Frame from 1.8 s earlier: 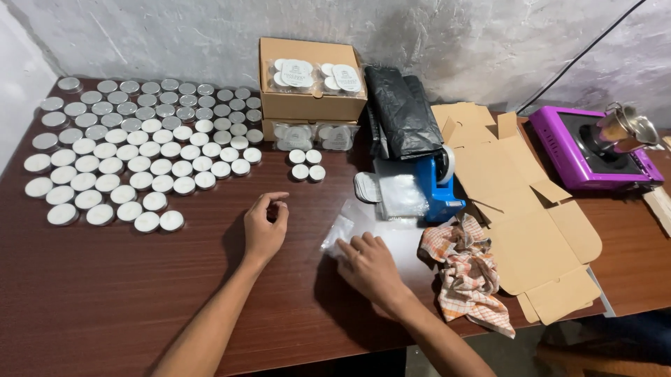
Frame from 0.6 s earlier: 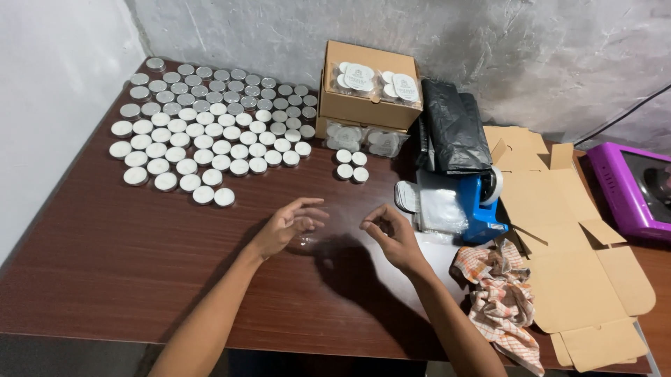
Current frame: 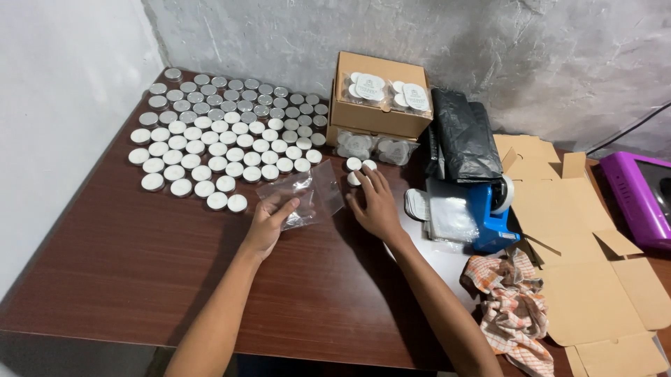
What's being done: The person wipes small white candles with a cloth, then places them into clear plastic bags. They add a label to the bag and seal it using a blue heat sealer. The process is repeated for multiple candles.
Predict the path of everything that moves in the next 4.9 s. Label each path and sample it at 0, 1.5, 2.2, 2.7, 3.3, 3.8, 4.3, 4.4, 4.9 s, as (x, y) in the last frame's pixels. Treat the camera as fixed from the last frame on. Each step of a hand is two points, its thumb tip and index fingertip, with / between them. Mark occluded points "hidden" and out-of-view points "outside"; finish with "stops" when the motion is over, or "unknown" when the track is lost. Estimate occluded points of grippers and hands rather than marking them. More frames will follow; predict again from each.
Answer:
clear plastic bag: (302, 197) (344, 213) (340, 215) (350, 227) (353, 232) (359, 210) (357, 197) (356, 197) (351, 200)
white tealight candle: hidden hidden (405, 235) (407, 229) (380, 236) (343, 207) (341, 213) stops
white tealight candle: (369, 165) hidden (400, 218) stops
white tealight candle: (353, 179) (386, 238) stops
white tealight candle: (353, 163) (383, 221) stops
left hand: (303, 199)/(307, 193) (330, 219)/(329, 211) (328, 218)/(327, 212) (338, 227)/(337, 221) (344, 233)/(347, 223) (337, 202)/(346, 196) (331, 190)/(342, 181) (325, 190)/(337, 181) (331, 198)/(341, 196)
right hand: (351, 195)/(357, 172) (376, 216)/(381, 215) (402, 245)/(413, 230) (401, 241)/(409, 221) (384, 250)/(380, 223) (383, 207)/(371, 201) (389, 212)/(391, 214) (386, 212)/(388, 214) (403, 216)/(399, 199)

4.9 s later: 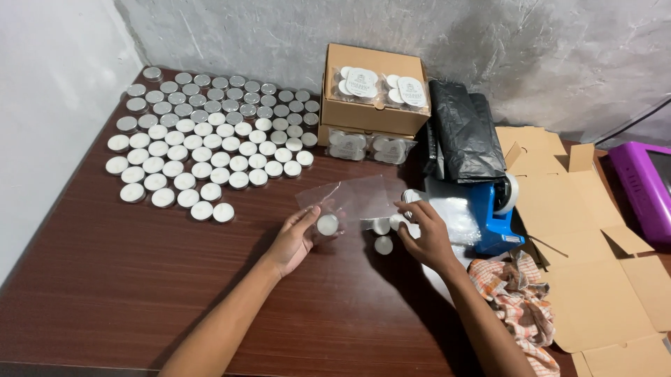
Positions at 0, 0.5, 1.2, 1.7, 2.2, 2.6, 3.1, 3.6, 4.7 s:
clear plastic bag: (344, 206) (358, 226) (374, 247) (373, 247) (373, 250) (356, 229) (352, 220) (360, 236) (357, 227)
white tealight candle: (328, 224) (343, 240) (356, 255) (358, 259) (358, 264) (340, 244) (337, 239) (343, 249) (338, 243)
white tealight candle: (397, 222) (397, 223) (388, 247) (379, 237) (363, 242) (338, 224) (330, 219) (342, 229) (332, 224)
white tealight candle: (384, 245) (384, 245) (384, 245) (384, 245) (384, 245) (384, 245) (397, 232) (401, 237) (359, 241)
left hand: (322, 206)/(333, 203) (341, 238)/(349, 218) (356, 260)/(363, 238) (358, 262)/(367, 244) (361, 266)/(368, 253) (344, 242)/(351, 226) (338, 238)/(344, 219) (349, 251)/(360, 231) (340, 239)/(345, 219)
right hand: (400, 221)/(395, 203) (395, 235)/(403, 216) (389, 258)/(386, 232) (384, 249)/(384, 228) (376, 252)/(374, 246) (419, 229)/(405, 227) (392, 246)/(401, 226) (396, 253)/(399, 224) (413, 232)/(406, 223)

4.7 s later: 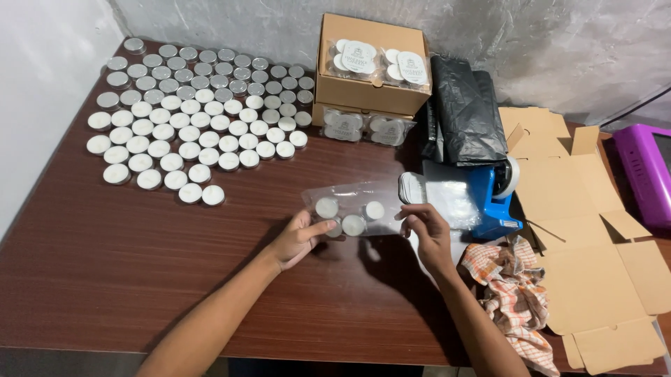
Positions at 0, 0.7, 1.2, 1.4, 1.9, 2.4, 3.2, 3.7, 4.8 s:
clear plastic bag: (352, 210) (353, 215) (354, 216) (354, 219) (357, 223) (367, 235) (362, 230) (363, 224) (354, 230)
white tealight candle: (332, 227) (332, 230) (331, 231) (331, 234) (333, 238) (344, 248) (342, 245) (341, 241) (345, 250)
white tealight candle: (326, 207) (330, 209) (330, 210) (331, 212) (335, 215) (346, 227) (337, 226) (355, 227) (350, 234)
white tealight candle: (353, 225) (353, 230) (352, 231) (352, 234) (355, 238) (367, 250) (364, 244) (358, 251) (366, 249)
white tealight candle: (374, 210) (370, 213) (402, 212) (402, 215) (398, 221) (379, 227) (359, 224) (373, 238) (370, 233)
left hand: (334, 223)/(340, 202) (337, 225)/(341, 205) (339, 227)/(344, 208) (339, 230)/(345, 208) (342, 234)/(349, 215) (354, 247)/(360, 228) (351, 232)/(353, 217) (346, 227)/(348, 217) (349, 226)/(360, 225)
right hand: (410, 216)/(403, 206) (366, 227)/(377, 207) (395, 224)/(406, 199) (396, 229)/(404, 203) (393, 234)/(398, 208) (387, 237)/(383, 208) (433, 232)/(414, 195) (379, 223)/(376, 227) (413, 210)/(414, 191)

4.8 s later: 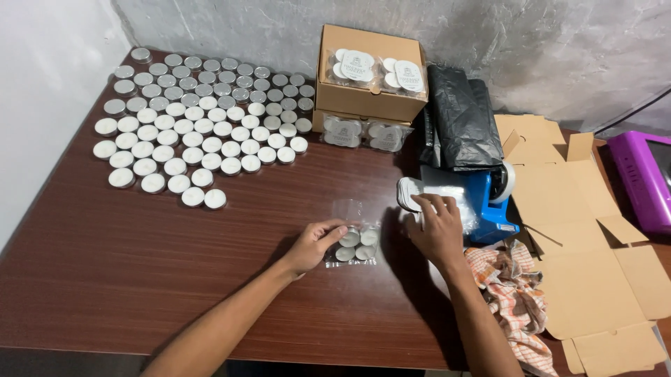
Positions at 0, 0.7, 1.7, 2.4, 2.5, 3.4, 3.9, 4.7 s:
white printed paper label: (410, 193) (414, 197) (413, 206) (419, 213) (415, 204) (363, 203) (358, 235) (351, 246)
right hand: (412, 215)/(413, 197) (422, 205)/(424, 209) (418, 213)/(433, 211) (426, 194)/(408, 186) (424, 195)/(401, 176) (373, 191)/(362, 182) (368, 222)/(364, 215) (360, 233)/(360, 233)

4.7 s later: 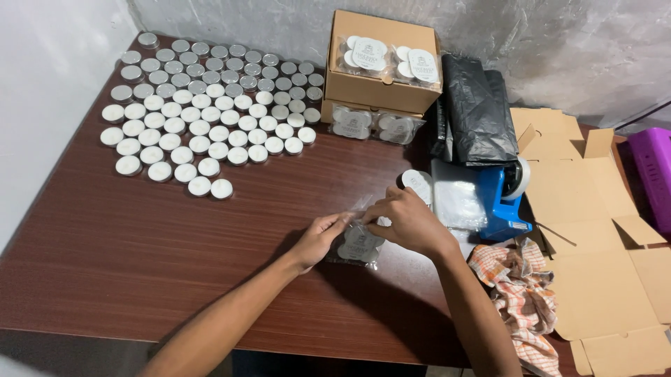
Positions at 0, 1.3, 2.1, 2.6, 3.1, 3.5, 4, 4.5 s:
clear plastic bag: (359, 236) (357, 224) (363, 217) (365, 211) (365, 222) stops
left hand: (350, 217)/(365, 214) (355, 214)/(372, 211) (345, 214)/(343, 206) (343, 216)/(343, 223) (345, 216)/(336, 206) (350, 227)/(355, 216) stops
right hand: (368, 227)/(368, 226) (379, 219)/(377, 221) (388, 211)/(386, 209) (385, 210)/(395, 214) (378, 222)/(379, 217) (371, 231)/(373, 212) (388, 222)/(391, 202) (527, 210)/(530, 212)

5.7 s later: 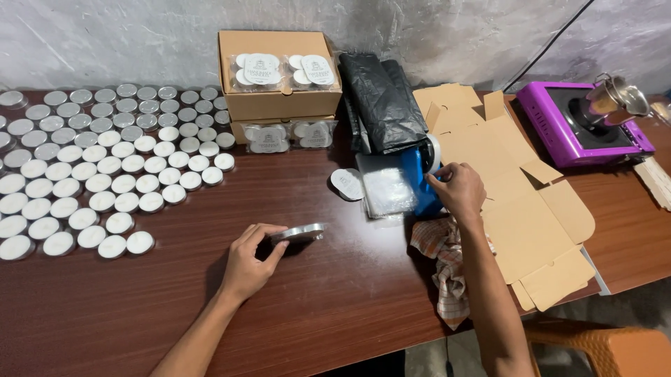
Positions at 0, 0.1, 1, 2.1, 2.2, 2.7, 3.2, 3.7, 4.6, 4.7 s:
right hand: (425, 176)/(438, 178) (426, 176)/(437, 178) (436, 175)/(437, 177) (429, 174)/(437, 173) (428, 174)/(437, 175) (435, 174)/(437, 173) (435, 174)/(435, 175) (442, 175)/(440, 182) (452, 201)/(448, 201) (456, 204)/(451, 204)

